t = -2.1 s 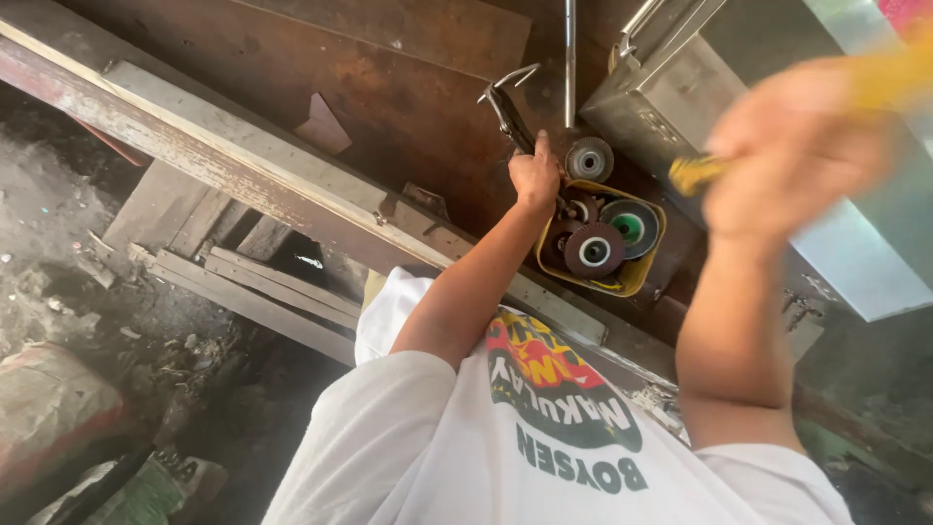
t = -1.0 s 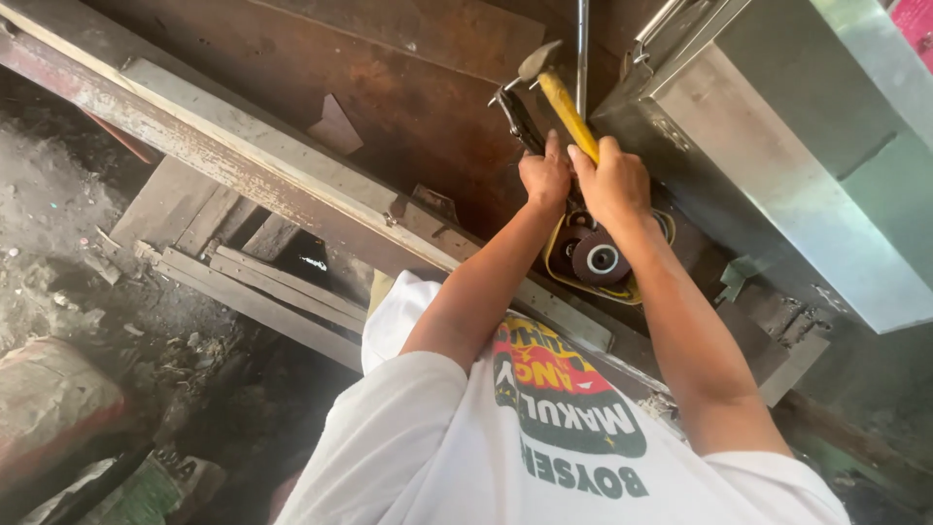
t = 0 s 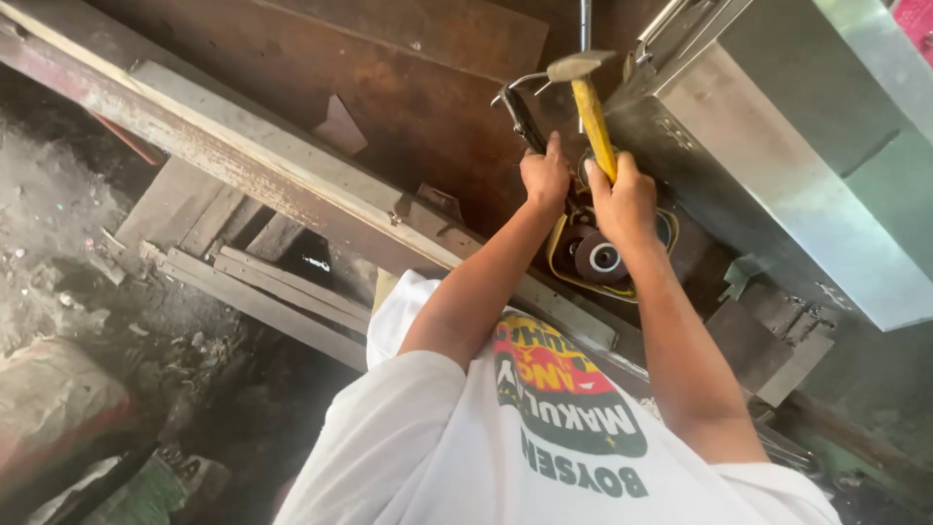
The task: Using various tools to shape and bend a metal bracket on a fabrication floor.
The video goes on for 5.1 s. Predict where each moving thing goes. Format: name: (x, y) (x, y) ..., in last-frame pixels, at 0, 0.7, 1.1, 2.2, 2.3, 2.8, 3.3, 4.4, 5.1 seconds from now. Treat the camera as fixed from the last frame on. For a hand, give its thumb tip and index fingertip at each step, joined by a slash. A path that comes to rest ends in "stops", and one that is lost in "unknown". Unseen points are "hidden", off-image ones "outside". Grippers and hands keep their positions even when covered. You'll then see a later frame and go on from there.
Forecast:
yellow-handled hammer: (592, 120) (580, 184) (579, 199) (578, 177) (591, 166) (595, 158) (586, 141) (587, 107) (615, 142)
locking pliers: (528, 124) (491, 163) (486, 167) (501, 174) (507, 153) (508, 152) (515, 141) (520, 139) (517, 152)
bent metal rod bracket: (526, 79) (510, 71) (501, 66) (532, 45) (549, 27) (520, 90) (518, 89) (520, 91) (522, 100)
left hand: (556, 135)/(559, 154) (500, 146)/(504, 165) (493, 153)/(498, 172) (507, 162)/(510, 182) (520, 159)/(522, 180) (531, 167)/(526, 181) (537, 152)/(538, 159) (543, 154)/(543, 160) (543, 168)/(542, 179)
right hand: (590, 165)/(609, 175) (589, 204)/(602, 202) (585, 198)/(597, 201) (583, 198)/(601, 209) (588, 196)/(605, 209) (586, 190)/(601, 205) (577, 177)/(591, 193) (586, 146)/(594, 159) (595, 180)/(605, 194)

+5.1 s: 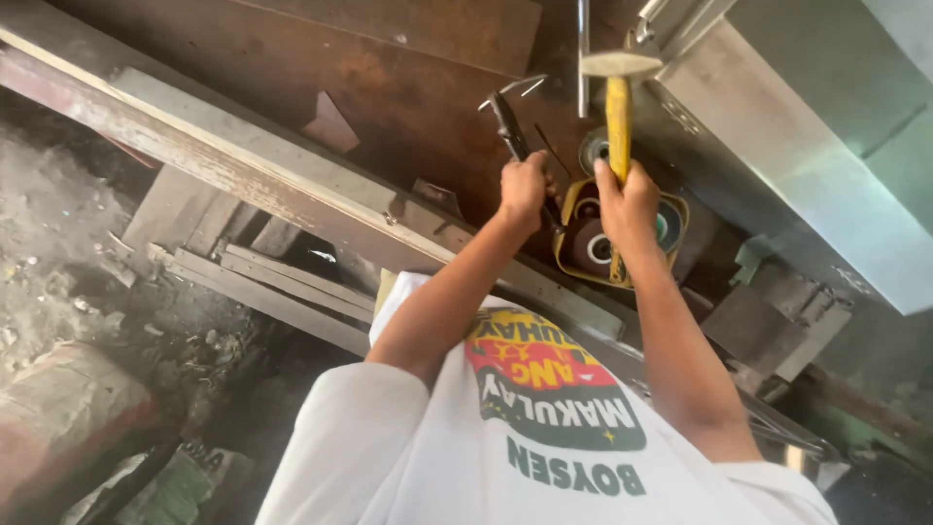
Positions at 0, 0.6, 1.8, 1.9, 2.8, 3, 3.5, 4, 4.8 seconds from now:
yellow-handled hammer: (618, 124) (580, 107) (622, 183) (613, 200) hidden hidden (643, 182) stops
locking pliers: (515, 139) (516, 124) (512, 172) (509, 190) (572, 362) (579, 402) (601, 457) outside outside
bent metal rod bracket: (518, 83) (510, 68) (529, 97) (529, 105) (635, 308) (635, 350) (632, 397) (792, 471) outside
left hand: (543, 154)/(542, 165) (548, 133)/(550, 149) (541, 160)/(532, 174) (532, 176)/(522, 192) (562, 372)/(548, 375) (564, 398)/(554, 409) (577, 434)/(566, 445) (739, 509)/(725, 519) outside
right hand: (597, 166)/(609, 179) (574, 151)/(592, 163) (618, 220)/(640, 226) (614, 240)/(638, 242) (543, 394)/(534, 393) (559, 441)/(540, 432) (581, 483)/(565, 478) outside outside

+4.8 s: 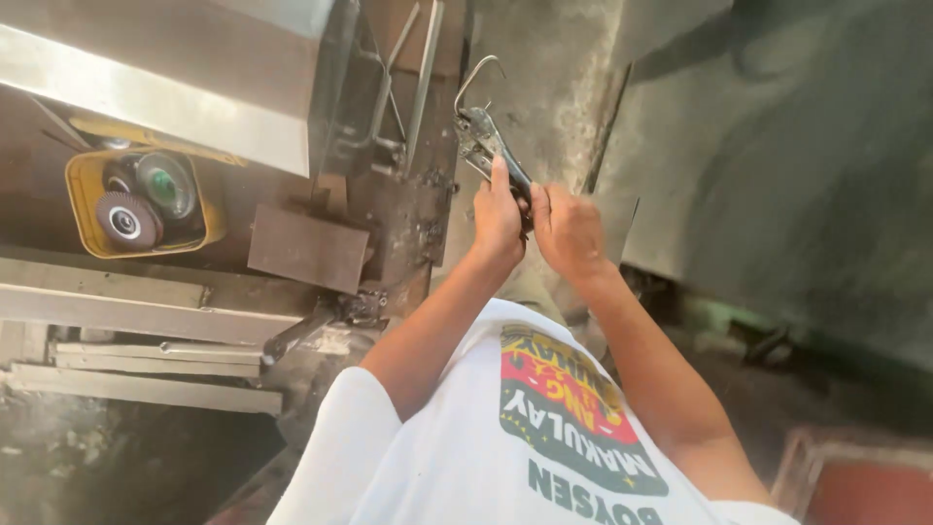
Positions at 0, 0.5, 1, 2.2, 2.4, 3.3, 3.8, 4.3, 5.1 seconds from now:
locking pliers: (493, 157) outside (430, 41) outside outside outside stops
bent metal rod bracket: (477, 69) outside (366, 17) (373, 14) (371, 3) (479, 180) (481, 181) (476, 209) (475, 210)
steel bending lever with pins: (423, 85) (423, 85) (423, 85) (423, 85) (423, 85) (423, 85) (438, 128) (438, 127) (465, 127)
left hand: (495, 161)/(514, 183) (392, 10)/outside (420, 26)/(444, 17) (389, 48)/(389, 51) (386, 28)/(389, 39) (504, 176)/(496, 163) (505, 176)/(493, 166) (518, 184)/(508, 187) (514, 229)/(509, 226)
right hand: (535, 187)/(543, 204) outside outside outside outside (451, 143)/(460, 152) (452, 110)/(449, 111) (457, 100)/(441, 94) (496, 100)/(487, 80)

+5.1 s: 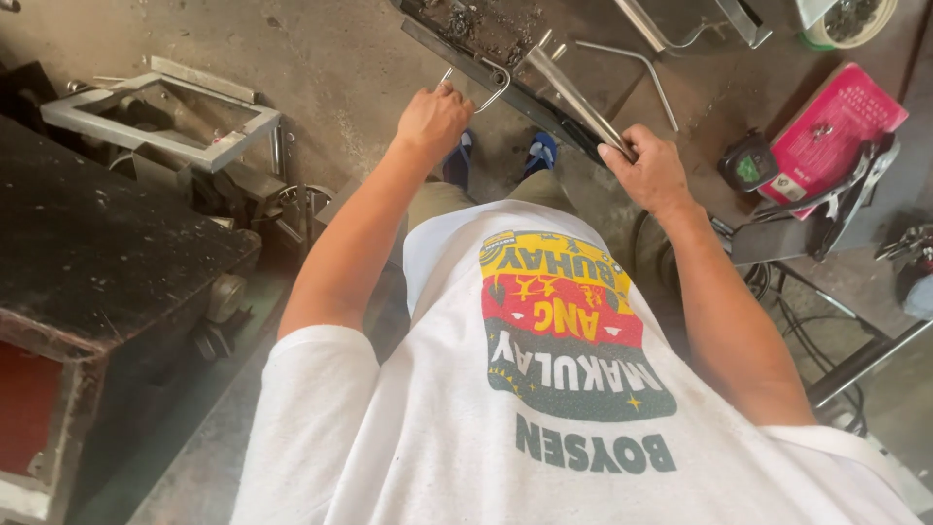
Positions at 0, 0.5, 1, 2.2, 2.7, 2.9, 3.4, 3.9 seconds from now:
bent metal rod bracket: (496, 82) (500, 87) (500, 94) (493, 97) (487, 100) (488, 97) (484, 101) (480, 80)
steel bending lever with pins: (586, 109) (577, 109) (575, 119) (580, 107) (598, 90) stops
left hand: (457, 119)/(461, 115) (454, 107)/(455, 108) (454, 107)/(455, 108) (453, 105)/(456, 106) (451, 104)/(455, 104) (450, 105)/(454, 104) (449, 105)/(453, 104) (491, 109)/(476, 105)
right hand: (605, 148)/(624, 149) (587, 148)/(606, 153) (587, 143)/(610, 141) (597, 116)/(623, 143) (592, 95)/(627, 91) (591, 90)/(630, 91) (584, 94)/(634, 99) (591, 91)/(646, 98)

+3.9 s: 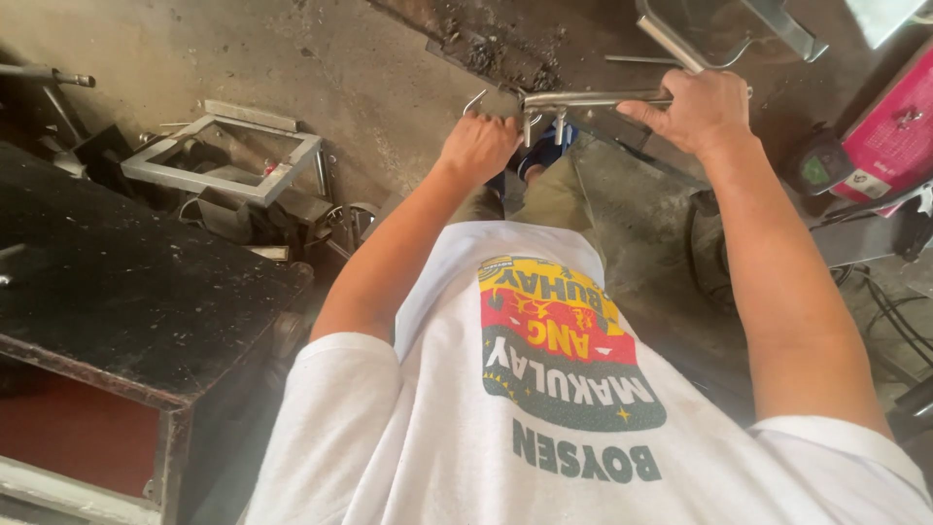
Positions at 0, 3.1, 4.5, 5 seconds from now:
steel bending lever with pins: (627, 98) (604, 146) (618, 110) (615, 109)
left hand: (517, 138)/(502, 136) (497, 148)/(474, 136) (506, 146)/(490, 142) (506, 141)/(491, 141)
right hand: (622, 112)/(683, 110) (632, 180)/(677, 183) (639, 131)/(686, 98) (642, 130)/(693, 104)

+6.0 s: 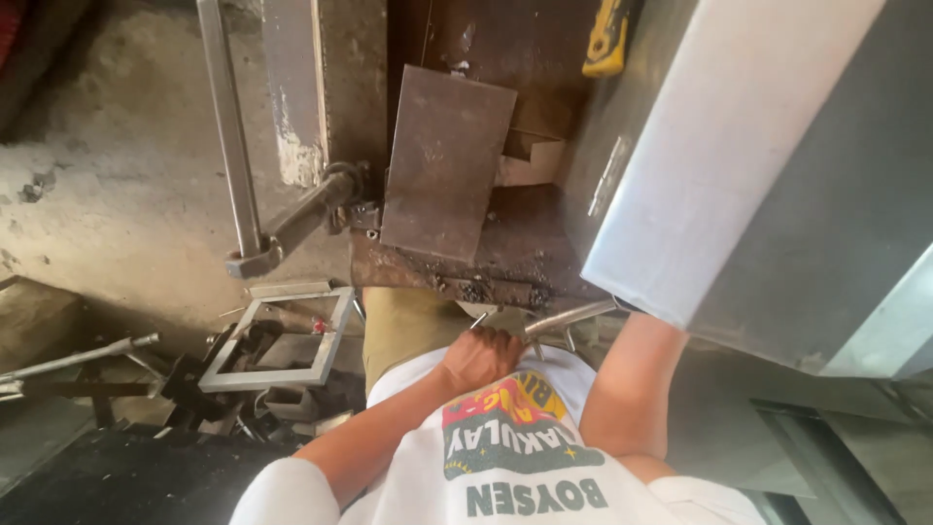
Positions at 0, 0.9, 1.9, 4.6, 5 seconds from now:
bent metal rod bracket: (507, 324) (506, 316) (510, 311) (506, 299) (504, 301)
steel bending lever with pins: (583, 312) (622, 287) (638, 285) (624, 298) (631, 279)
left hand: (520, 351)/(506, 348) (509, 343)/(502, 342) (515, 344)/(503, 343) (508, 330)/(495, 320) (507, 332)/(496, 331)
right hand: (751, 152)/(774, 135) (666, 281)/(662, 280) (688, 272)/(675, 270) (716, 336)/(712, 343) (715, 283)/(715, 291)

